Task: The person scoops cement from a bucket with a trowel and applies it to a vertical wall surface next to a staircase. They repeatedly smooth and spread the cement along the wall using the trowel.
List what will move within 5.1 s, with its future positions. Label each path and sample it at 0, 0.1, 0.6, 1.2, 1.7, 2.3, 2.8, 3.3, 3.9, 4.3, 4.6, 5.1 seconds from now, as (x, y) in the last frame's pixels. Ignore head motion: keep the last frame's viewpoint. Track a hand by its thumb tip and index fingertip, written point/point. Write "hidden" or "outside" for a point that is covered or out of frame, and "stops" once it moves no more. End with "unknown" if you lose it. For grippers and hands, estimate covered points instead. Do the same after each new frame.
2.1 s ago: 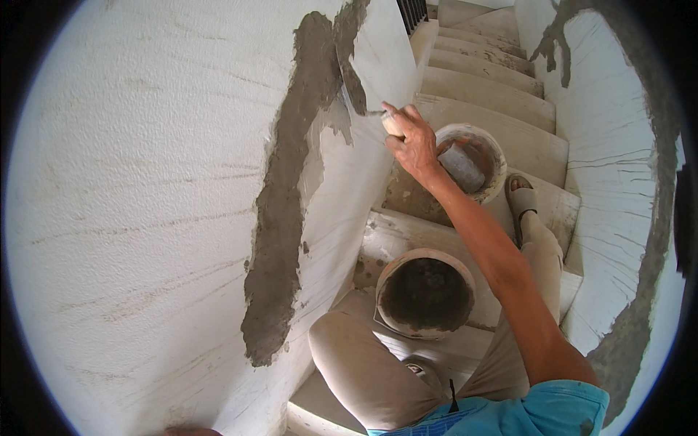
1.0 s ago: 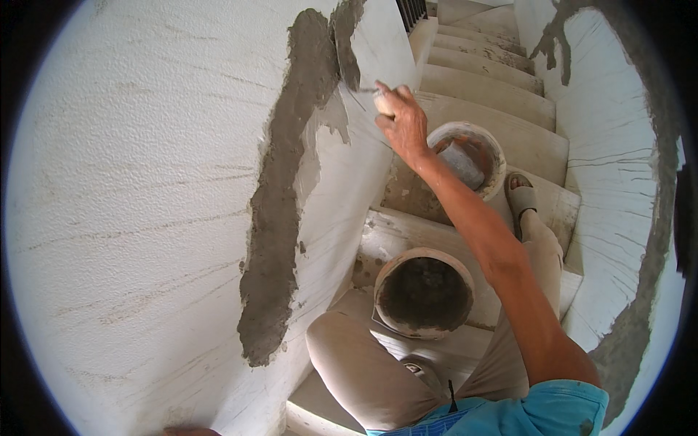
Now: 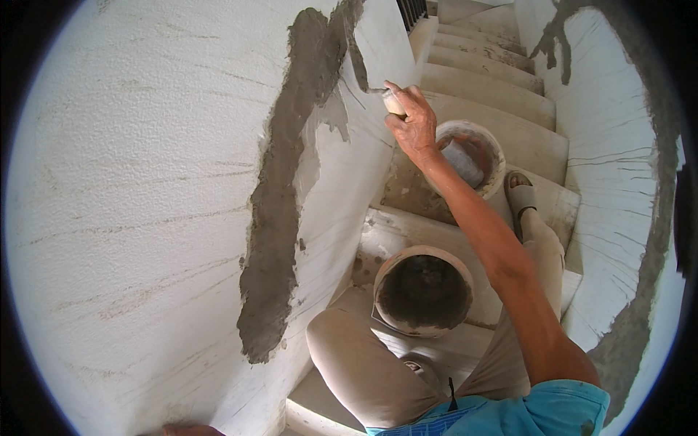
metal trowel with wooden handle: (361, 76) (350, 82) (362, 92) (344, 127) (344, 99) (337, 116) (355, 86) (348, 96) (341, 84) (349, 126) (349, 109) (348, 143)
right hand: (393, 118)/(384, 87) (389, 122)/(377, 91) (392, 134)/(385, 103) (379, 164)/(374, 133) (375, 145)/(371, 114) (372, 161)/(366, 129) (379, 132)/(378, 101) (376, 145)/(373, 111) (375, 132)/(369, 98) (384, 165)/(374, 133) (380, 153)/(375, 121) (384, 181)/(376, 150)

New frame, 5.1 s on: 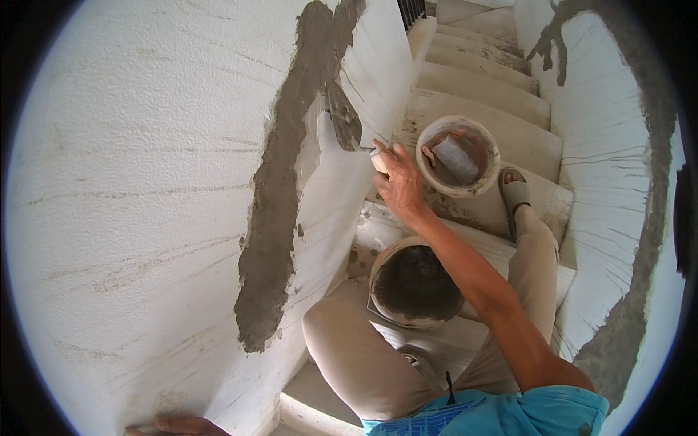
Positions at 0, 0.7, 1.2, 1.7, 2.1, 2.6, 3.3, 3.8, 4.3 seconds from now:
metal trowel with wooden handle: (349, 132) (349, 113) (352, 159) (432, 267) (424, 278) (412, 282) (421, 291) (431, 289) (443, 281)
right hand: (383, 170)/(377, 139) (378, 158)/(376, 125) (392, 194)/(381, 165) (471, 260)/(459, 251) (450, 288)/(452, 283) (434, 291)/(433, 287) (453, 291)/(444, 286) (468, 286)/(457, 286) (471, 282)/(470, 276)

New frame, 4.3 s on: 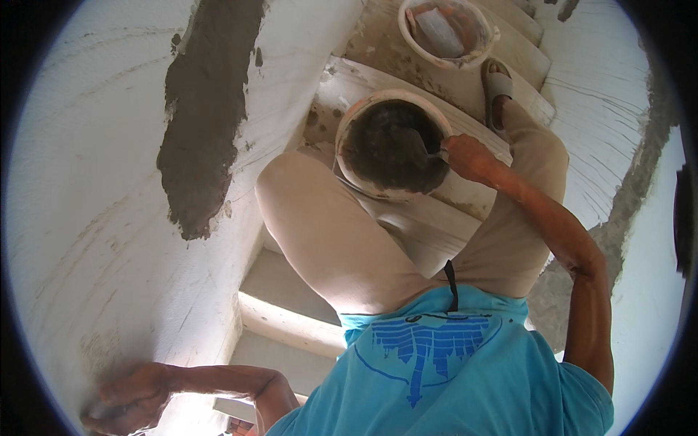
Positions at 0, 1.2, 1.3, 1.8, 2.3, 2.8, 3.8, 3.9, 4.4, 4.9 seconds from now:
metal trowel with wooden handle: (419, 152) (403, 138) (402, 138) (405, 162) (408, 163) (408, 161) (418, 48) outside outside outside
left hand: (101, 397)/(90, 420) (100, 400)/(85, 414) (99, 399)/(84, 414) (97, 396)/(82, 412) (96, 394)/(80, 411) (96, 390)/(81, 408) (102, 388)/(84, 413) stops
right hand: (451, 157)/(450, 151) (423, 162)/(420, 164) (423, 163)/(420, 164) (440, 173)/(434, 162) (452, 174)/(438, 159) (447, 165)/(437, 158) (456, 91)/(438, 85) (457, 56)/(434, 43) (404, 14)/outside outside

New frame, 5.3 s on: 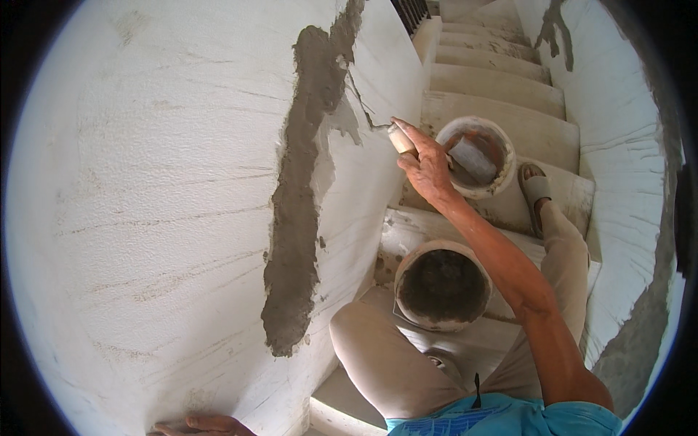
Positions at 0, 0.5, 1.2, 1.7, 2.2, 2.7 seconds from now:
metal trowel with wooden handle: (366, 112) (366, 94) (372, 59) (362, 55) (378, 52) (369, 45)
right hand: (404, 158)/(396, 123) (406, 138)/(397, 102) (405, 97)/(401, 68) (393, 96)/(389, 65) (412, 94)/(406, 61) (403, 76)/(393, 47)

